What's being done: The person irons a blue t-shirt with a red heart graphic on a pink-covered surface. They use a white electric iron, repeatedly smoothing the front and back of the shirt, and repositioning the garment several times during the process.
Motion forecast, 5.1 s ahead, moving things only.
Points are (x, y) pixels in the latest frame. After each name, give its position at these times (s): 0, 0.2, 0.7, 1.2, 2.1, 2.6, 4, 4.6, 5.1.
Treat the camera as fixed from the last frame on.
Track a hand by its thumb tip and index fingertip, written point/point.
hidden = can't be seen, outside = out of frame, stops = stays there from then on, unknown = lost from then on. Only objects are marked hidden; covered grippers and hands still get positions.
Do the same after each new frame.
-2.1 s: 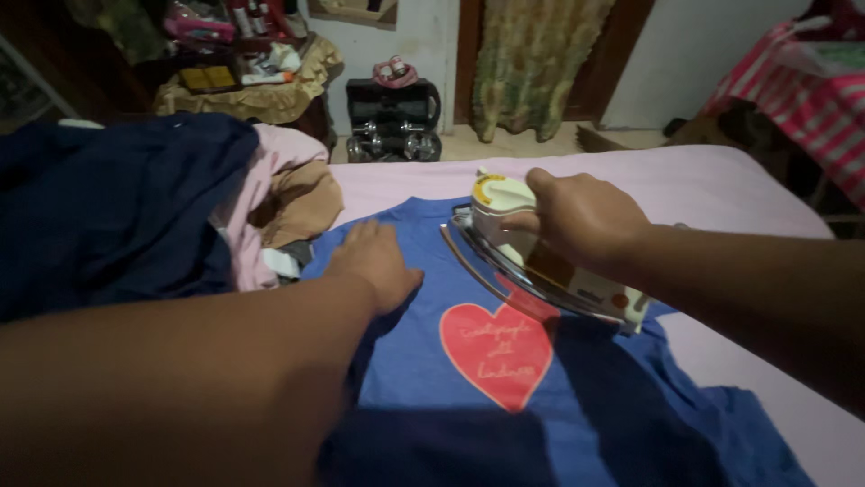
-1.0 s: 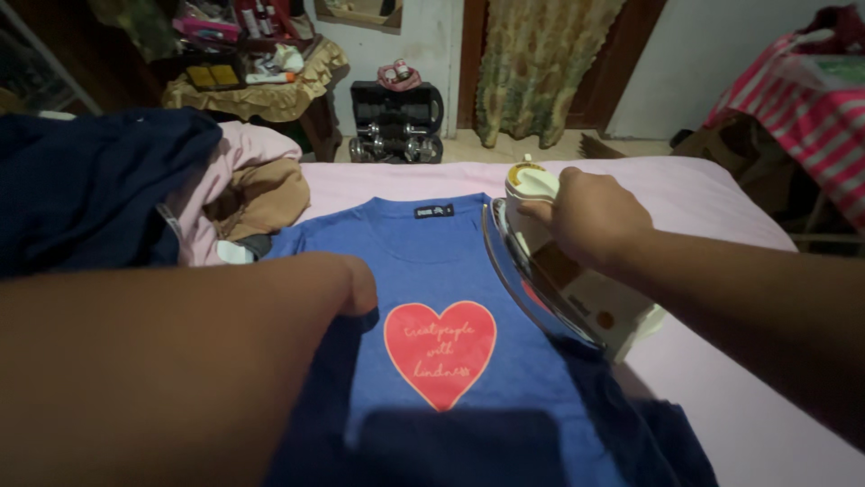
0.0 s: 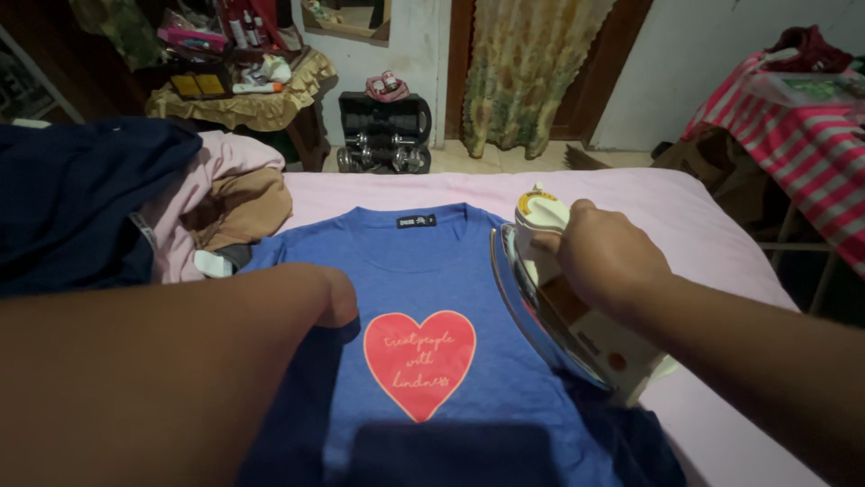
white electric iron: (578, 300) (566, 292) (546, 272) (575, 300) (659, 323) (608, 277) (621, 287) (625, 280) (641, 321)
right hand: (534, 239)/(582, 241) (520, 231)/(568, 229) (498, 217)/(541, 210) (528, 241)/(568, 233) (617, 256)/(668, 258) (561, 214)/(607, 211) (579, 227)/(626, 228) (579, 218)/(626, 216) (593, 257)/(641, 259)

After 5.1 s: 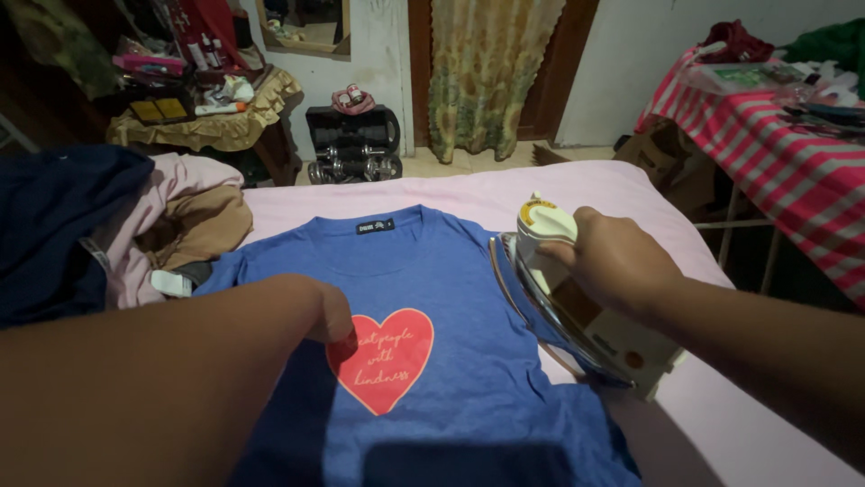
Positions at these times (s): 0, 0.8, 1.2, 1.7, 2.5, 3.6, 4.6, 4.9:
white electric iron: (588, 304) (536, 280) (493, 261) (495, 249) (483, 297) (436, 288) (625, 283) (605, 263)
left hand: (367, 336)/(356, 292) (371, 337)/(362, 289) (373, 340)/(365, 289) (372, 341)/(363, 288) (343, 360)/(336, 307) (263, 328)/(209, 290) (258, 275)/(267, 275) (342, 300)/(353, 340)
right hand: (538, 247)/(584, 246) (506, 233)/(551, 225) (475, 221)/(520, 213) (468, 204)/(504, 196) (452, 265)/(472, 246) (436, 266)/(470, 238) (609, 224)/(657, 208) (515, 275)/(497, 206)

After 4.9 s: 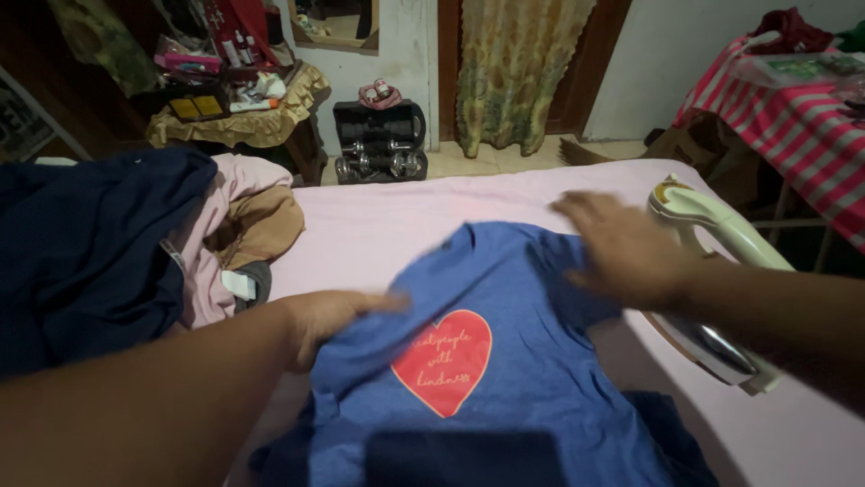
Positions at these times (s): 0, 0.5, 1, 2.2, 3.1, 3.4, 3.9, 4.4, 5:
blue t-shirt with red heart: (466, 372) (460, 393) (453, 415) (435, 261) (445, 272) (441, 271) (441, 268) (448, 253) (446, 280)
left hand: (400, 301)/(409, 340) (407, 301)/(413, 319) (398, 398)/(389, 400) (359, 345)/(354, 332) (346, 303)/(329, 287) (453, 319)/(436, 351) (466, 343)/(453, 371) (415, 261)/(412, 276) (450, 355)/(435, 368)
right hand: (574, 276)/(555, 206) (517, 355)/(517, 334) (562, 460)/(527, 432) (550, 328)/(543, 296) (569, 294)/(566, 272) (552, 313)/(582, 322) (575, 281)/(583, 286) (607, 258)/(601, 267) (580, 299)/(587, 303)

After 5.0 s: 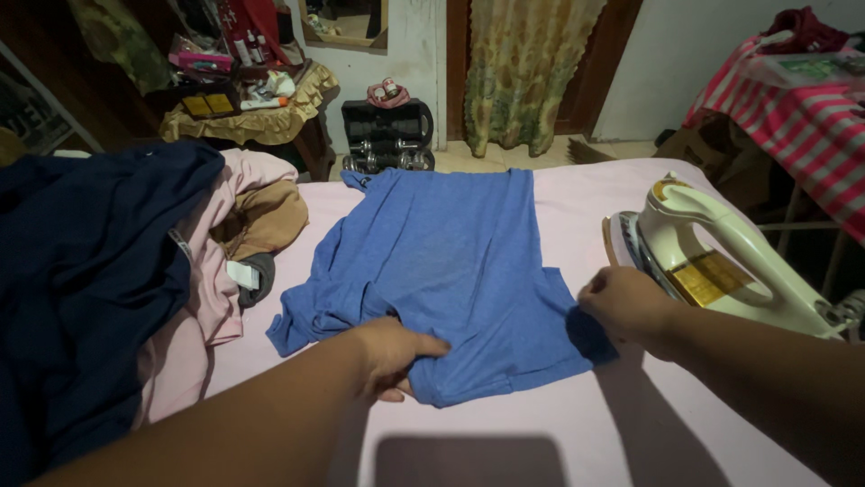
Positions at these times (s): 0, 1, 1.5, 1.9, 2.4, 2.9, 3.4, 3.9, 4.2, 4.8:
white electric iron: (712, 271) (712, 271) (712, 271) (712, 271) (712, 271) (700, 284) (699, 276) (618, 345) (635, 342) (580, 384)
left hand: (445, 352)/(429, 365) (414, 321)/(392, 296) (438, 391)/(438, 400) (426, 388)/(411, 400) (475, 373)/(488, 316) (450, 403)/(452, 313) (446, 406)/(450, 313) (453, 408)/(455, 314) (423, 321)/(398, 284) (356, 297)/(347, 285)
right hand: (579, 301)/(586, 305) (553, 296)/(559, 311) (594, 333)/(631, 348) (618, 305)/(634, 292) (531, 366)/(542, 303) (659, 243)/(704, 240) (665, 196)/(698, 243) (543, 297)/(584, 281) (560, 281)/(620, 290) (509, 380)/(535, 339)

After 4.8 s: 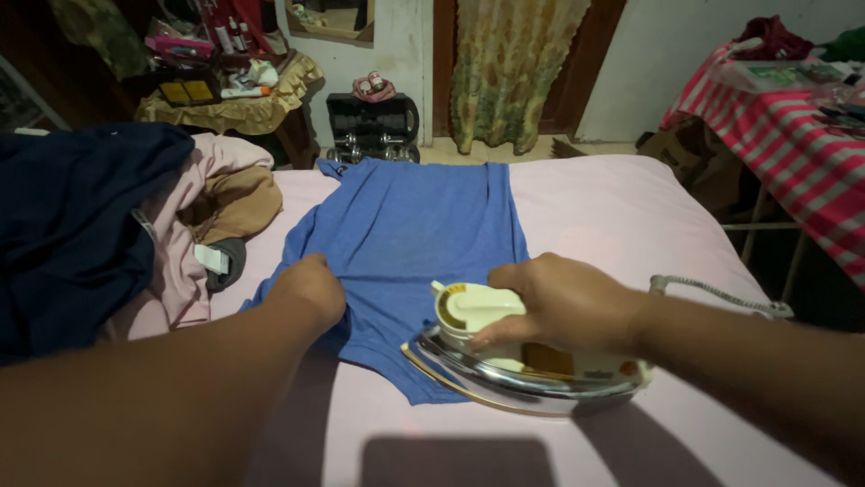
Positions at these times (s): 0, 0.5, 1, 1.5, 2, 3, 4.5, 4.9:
white electric iron: (534, 354) (498, 328) (485, 326) (492, 337) (479, 344) (404, 340) (543, 370) (618, 350)
blue t-shirt with red heart: (416, 264) (402, 263) (398, 265) (391, 269) (377, 274) (377, 254) (392, 277) (392, 277)
left hand: (329, 280)/(321, 268) (312, 295)/(279, 268) (304, 308)/(280, 312) (253, 324)/(233, 327) (247, 323)/(226, 316) (264, 295)/(231, 226) (306, 355)/(284, 330) (311, 384)/(284, 319)
right hand: (469, 352)/(498, 316) (431, 287)/(471, 276) (423, 298)/(462, 277) (429, 317)/(452, 288) (416, 313)/(452, 294) (361, 322)/(396, 303) (500, 303)/(563, 306) (572, 269)/(636, 283)

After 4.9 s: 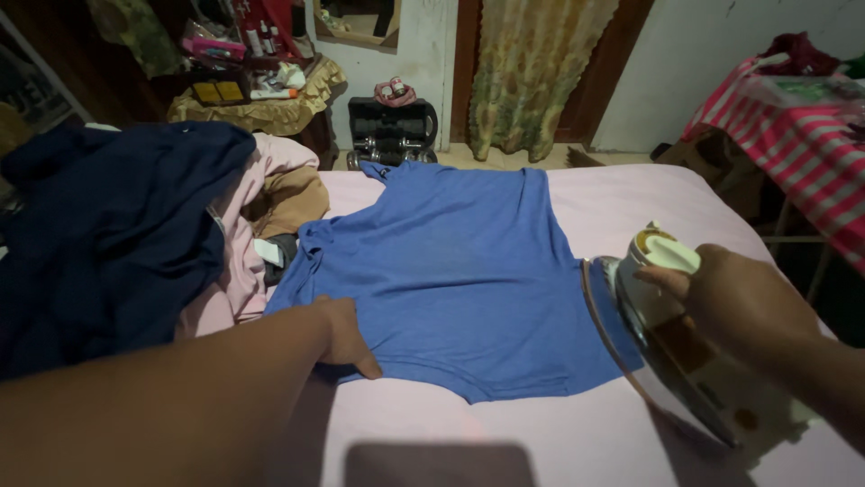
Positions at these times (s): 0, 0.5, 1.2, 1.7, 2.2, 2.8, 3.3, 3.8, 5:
white electric iron: (700, 349) (719, 298) (735, 278) (735, 278) (735, 278) (735, 278) (736, 287) (727, 276) (539, 266)
blue t-shirt with red heart: (453, 277) (453, 277) (459, 276) (456, 266) (465, 281) (469, 306) (478, 309) (479, 309) (448, 312)
left hand: (376, 378)/(342, 316) (372, 338)/(342, 323) (329, 317)/(302, 320) (300, 267)/(309, 272) (333, 299)/(324, 312) (307, 339)/(285, 343) (354, 305)/(350, 294) (341, 300)/(340, 283) (352, 350)/(323, 328)
right hand: (640, 271)/(703, 287) (673, 253)/(715, 251) (557, 382)/(527, 344) (564, 327)/(535, 313) (596, 343)/(583, 360) (630, 409)/(599, 413) (669, 228)/(762, 202) (683, 222)/(724, 237) (491, 223)/(527, 218)

